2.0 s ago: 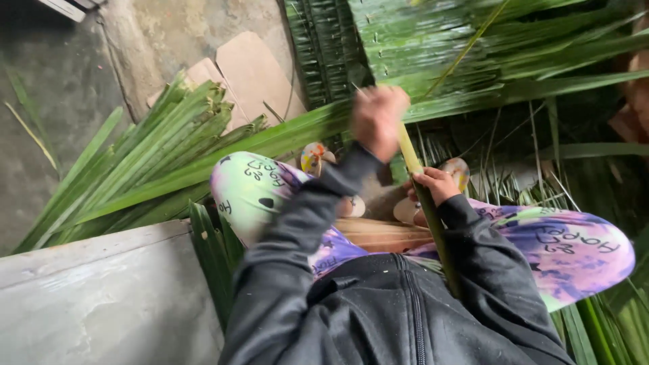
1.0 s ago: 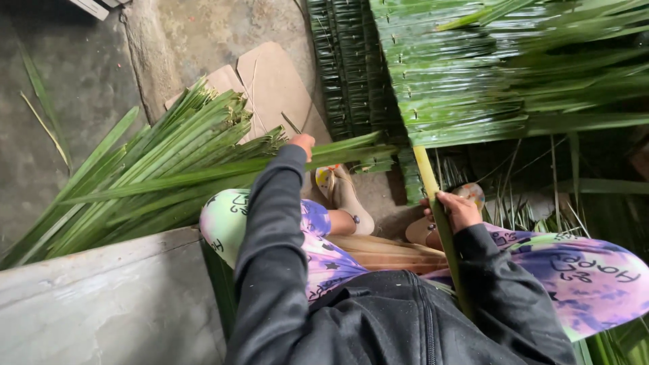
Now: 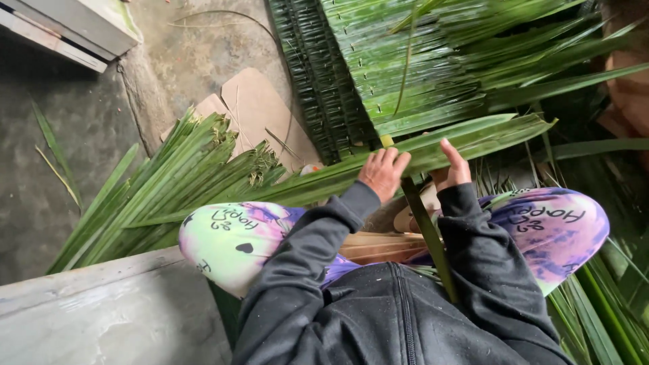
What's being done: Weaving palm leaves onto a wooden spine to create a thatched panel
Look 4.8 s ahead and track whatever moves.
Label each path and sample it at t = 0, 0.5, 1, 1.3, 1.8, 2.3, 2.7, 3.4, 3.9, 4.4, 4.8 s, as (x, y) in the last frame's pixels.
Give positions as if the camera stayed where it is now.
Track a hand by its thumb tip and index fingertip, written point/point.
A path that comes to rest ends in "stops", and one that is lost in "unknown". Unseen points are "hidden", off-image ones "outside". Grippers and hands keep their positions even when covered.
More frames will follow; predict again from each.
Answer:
pair of long green palm leaves: (350, 174) (339, 163) (361, 158) (362, 152) (351, 168) (356, 166) (362, 161) stops
left hand: (399, 175)/(407, 156) (360, 151)/(368, 130) (371, 157)/(379, 140) (373, 153)/(382, 137) (373, 162)/(375, 150) stops
right hand: (442, 136)/(442, 138) (440, 146)/(443, 147) (439, 144)/(442, 145) (436, 143)/(439, 143) (458, 145)/(466, 155) (461, 133)/(469, 142) (421, 151)/(432, 161) (410, 149)/(421, 159) stops

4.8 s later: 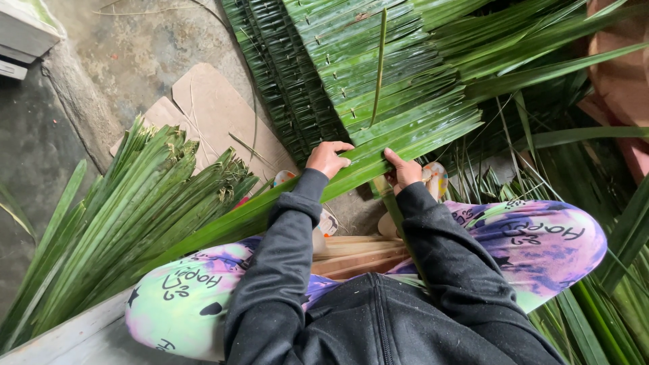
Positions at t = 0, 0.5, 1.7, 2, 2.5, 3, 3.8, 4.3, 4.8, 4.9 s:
thatched palm panel on wooden spine: (393, 63) (395, 63) (389, 68) (386, 79) (388, 102) (388, 96) (373, 80) (375, 59) (368, 51) (359, 45)
pair of long green palm leaves: (337, 182) (337, 183) (340, 174) (349, 172) (358, 167) (374, 152) (382, 151) (442, 137) (448, 134) (439, 133)
left hand: (348, 165)/(352, 149) (347, 165)/(351, 150) (343, 161)/(330, 149) (335, 163)/(337, 165) (340, 170)/(338, 172) (361, 160)/(343, 169) (368, 153)/(360, 154) stops
right hand: (384, 148)/(394, 154) (384, 150)/(395, 155) (383, 149)/(394, 157) (381, 149)/(395, 157) (383, 147)/(401, 154) (384, 147)/(401, 154) (375, 159)/(391, 173) (414, 133)/(424, 142) (415, 128)/(412, 135) (412, 130)/(409, 135)

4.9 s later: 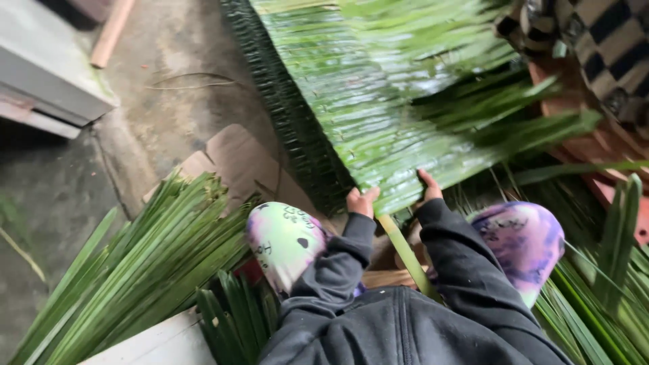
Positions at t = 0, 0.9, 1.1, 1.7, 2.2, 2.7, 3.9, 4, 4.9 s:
thatched palm panel on wooden spine: (380, 89) (381, 99) (384, 102) (384, 105) stops
pair of long green palm leaves: (446, 167) (436, 171) (439, 178) (448, 192) (448, 181) (445, 172) (440, 165) (443, 166) (439, 158)
left hand: (379, 186)/(370, 186) (376, 188)/(366, 188) (374, 184)/(370, 187) (354, 175)/(356, 188) (359, 173)/(357, 181) (357, 171)/(357, 178) (368, 168)/(362, 169) (368, 169)/(361, 168) (372, 175)/(362, 170)
right hand: (421, 165)/(417, 171) (418, 158)/(424, 169) (424, 166)/(440, 183) (433, 181)/(444, 199) (433, 171)/(441, 187) (432, 161)/(441, 177) (425, 155)/(434, 167) (425, 155)/(435, 168) (424, 149)/(433, 160)

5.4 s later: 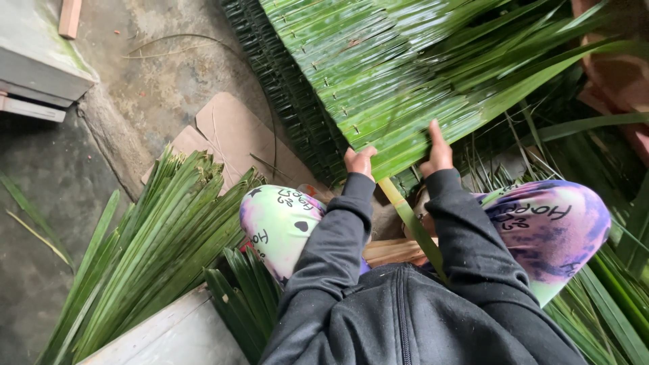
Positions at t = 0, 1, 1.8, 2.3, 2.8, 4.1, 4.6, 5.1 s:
thatched palm panel on wooden spine: (390, 71) (393, 73) (392, 78) (391, 81) (388, 84) (393, 88) stops
pair of long green palm leaves: (454, 124) (447, 129) (444, 129) stops
thin green stitching strip: (379, 100) (379, 100) (374, 136) (374, 145) (377, 154) (377, 155) (369, 151) (363, 191)
left hand: (374, 149)/(364, 141) (354, 152)/(375, 138) (359, 126)/(363, 126) (367, 149)/(362, 150) (367, 151)/(365, 150) (368, 148)/(367, 146) (359, 169)/(362, 161) (362, 195)/(360, 187)
right hand: (425, 112)/(431, 131) (382, 144)/(399, 149) stops

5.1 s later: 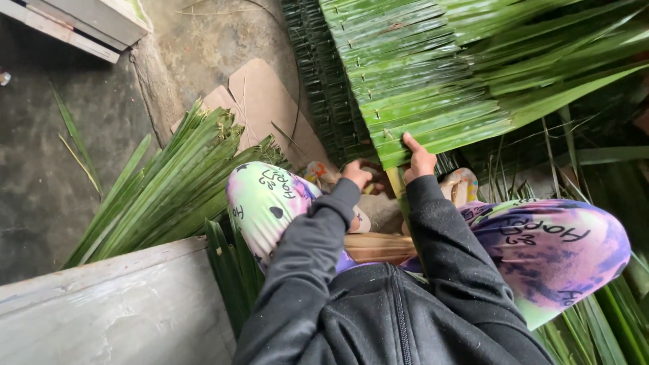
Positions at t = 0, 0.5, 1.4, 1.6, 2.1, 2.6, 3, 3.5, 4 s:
thin green stitching strip: (375, 170) (365, 147) hidden hidden hidden (395, 139) (390, 138) (381, 138) (396, 185)
left hand: (373, 174)/(373, 167) (368, 148)/(371, 145) (385, 168)/(386, 163) (388, 167)/(388, 160) (386, 165)/(392, 158) (384, 161)/(390, 159) (392, 149)/(389, 146) (356, 120)/(360, 126) (429, 227)/(435, 235)

